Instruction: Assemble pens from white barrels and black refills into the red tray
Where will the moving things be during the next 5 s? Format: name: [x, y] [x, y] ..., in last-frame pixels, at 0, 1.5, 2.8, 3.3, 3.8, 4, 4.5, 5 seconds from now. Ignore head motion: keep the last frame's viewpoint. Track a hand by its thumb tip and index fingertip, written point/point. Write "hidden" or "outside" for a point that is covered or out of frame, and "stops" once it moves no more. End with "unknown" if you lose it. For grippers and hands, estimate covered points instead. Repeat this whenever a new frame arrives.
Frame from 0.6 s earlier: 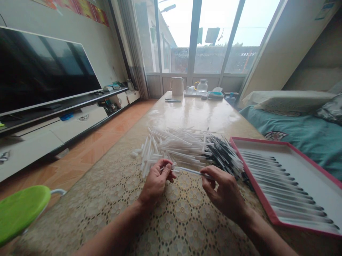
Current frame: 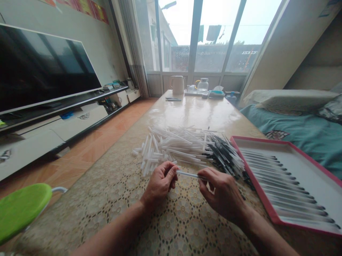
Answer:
white pen barrel: [188, 174] [212, 151] [255, 151] stops
white pen barrel: hidden hidden [199, 164] [200, 165] [181, 169] [180, 168] [175, 168] [174, 167]
left hand: [179, 167]/[179, 173] [180, 168]/[179, 162] [171, 161]/[170, 163] [187, 174]/[188, 174] [180, 167]/[184, 168] [178, 166]/[182, 168] [172, 164]/[175, 166] [175, 165]/[174, 164]
right hand: [200, 180]/[198, 180] [219, 161]/[216, 165] [211, 166]/[207, 166] [210, 169]/[211, 169] [207, 170]/[206, 169] [220, 161]/[221, 160] [223, 162]/[225, 164] [227, 161]/[228, 162]

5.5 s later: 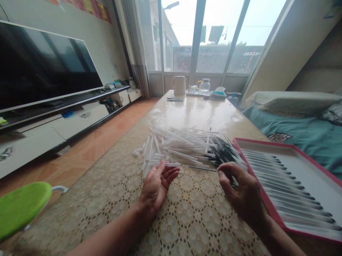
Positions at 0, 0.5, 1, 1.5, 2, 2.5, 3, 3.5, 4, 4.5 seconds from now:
white pen barrel: [165, 165] [173, 167] [172, 165] [175, 168] [176, 170] [179, 171] stops
black pen refill: [203, 169] [190, 170] hidden hidden hidden hidden hidden hidden hidden hidden
left hand: [166, 163]/[168, 164] [176, 167]/[179, 167] [171, 165]/[173, 164] [177, 167]/[179, 167] [181, 169]/[181, 168] [183, 170]/[183, 169] [182, 171]/[184, 170] stops
right hand: [222, 173]/[219, 174] [211, 177]/[205, 172] [228, 168]/[226, 168] [223, 169]/[221, 171] [203, 174]/[203, 171] [199, 179]/[200, 177] [202, 175]/[200, 182] [200, 178]/[199, 181] [201, 177]/[202, 186] [202, 176]/[202, 187]

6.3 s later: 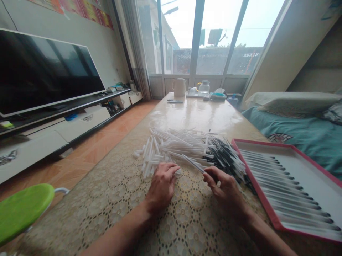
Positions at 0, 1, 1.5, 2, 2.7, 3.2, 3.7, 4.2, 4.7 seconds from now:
white pen barrel: [193, 164] [191, 174] [188, 176] [188, 180] [211, 156] [250, 144] [248, 145] [253, 150] [253, 150]
white pen barrel: hidden hidden hidden hidden hidden hidden [198, 164] [194, 164] [176, 172]
left hand: [174, 176]/[182, 168] [178, 168]/[176, 171] [182, 172]/[184, 174] [183, 175]/[183, 184] [182, 171]/[183, 168] [178, 167]/[180, 169] [172, 164]/[174, 166] [177, 169]/[177, 171] [183, 174]/[187, 171]
right hand: [205, 174]/[203, 177] [210, 182]/[207, 181] [201, 183]/[201, 185] [198, 185]/[201, 192] [219, 165]/[215, 167] [260, 146]/[258, 147] [249, 144]/[245, 146] [200, 167]/[199, 165] [197, 177]/[197, 179]

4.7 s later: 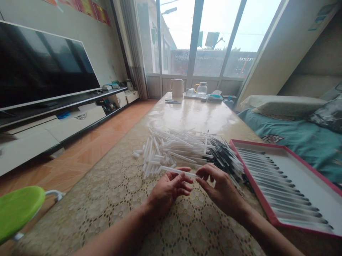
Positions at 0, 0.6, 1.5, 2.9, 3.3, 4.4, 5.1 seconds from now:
white pen barrel: [180, 172] [177, 171] [169, 167] [173, 167] [174, 169] [178, 171] [180, 170]
black pen refill: hidden [210, 158] [198, 168] hidden hidden hidden hidden
left hand: [185, 173]/[189, 171] [181, 168]/[186, 173] [173, 167]/[172, 166] [177, 168]/[178, 167] [180, 169]/[181, 169] [183, 171]/[184, 171] [182, 169]/[184, 169]
right hand: [199, 176]/[199, 179] [216, 157]/[219, 159] [217, 173]/[213, 173] [228, 179]/[227, 181] [221, 177]/[221, 180] [197, 178]/[197, 176] [197, 177]/[197, 176]

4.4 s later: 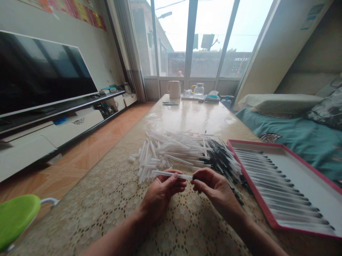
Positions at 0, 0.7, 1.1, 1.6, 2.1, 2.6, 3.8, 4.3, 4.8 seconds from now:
white pen barrel: [173, 175] [174, 174] [177, 175] [177, 174] [177, 174] [178, 175] [178, 175] [178, 176] [187, 170]
right hand: [193, 181]/[193, 179] [193, 180]/[193, 180] [198, 175]/[198, 187] [198, 176]/[199, 189] [198, 177]/[198, 184] [197, 179]/[198, 186] [198, 178]/[198, 187] [198, 177]/[199, 189] [199, 180]/[196, 182]

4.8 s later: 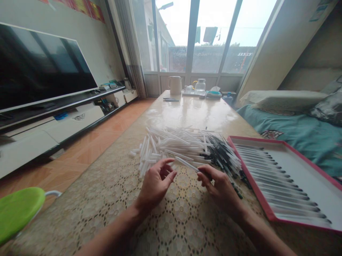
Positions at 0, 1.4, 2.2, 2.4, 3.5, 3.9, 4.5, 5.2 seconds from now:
white pen barrel: [187, 164] [192, 173] [188, 175] [188, 177] [234, 140] [245, 138] [242, 139] [250, 145]
small black pen end plug: [198, 171] [205, 176] hidden hidden hidden hidden hidden hidden
left hand: [178, 172]/[177, 163] [177, 168]/[174, 167] [179, 171]/[182, 172] [180, 173]/[182, 174] [179, 168]/[179, 163] [178, 167]/[179, 164] [179, 167]/[179, 166] [180, 171]/[179, 171]
right hand: [199, 174]/[196, 176] [205, 180]/[206, 182] [196, 180]/[199, 185] [196, 181]/[200, 188] [242, 147]/[235, 148] [254, 141]/[251, 143] [253, 140]/[245, 140] [206, 166]/[203, 167]

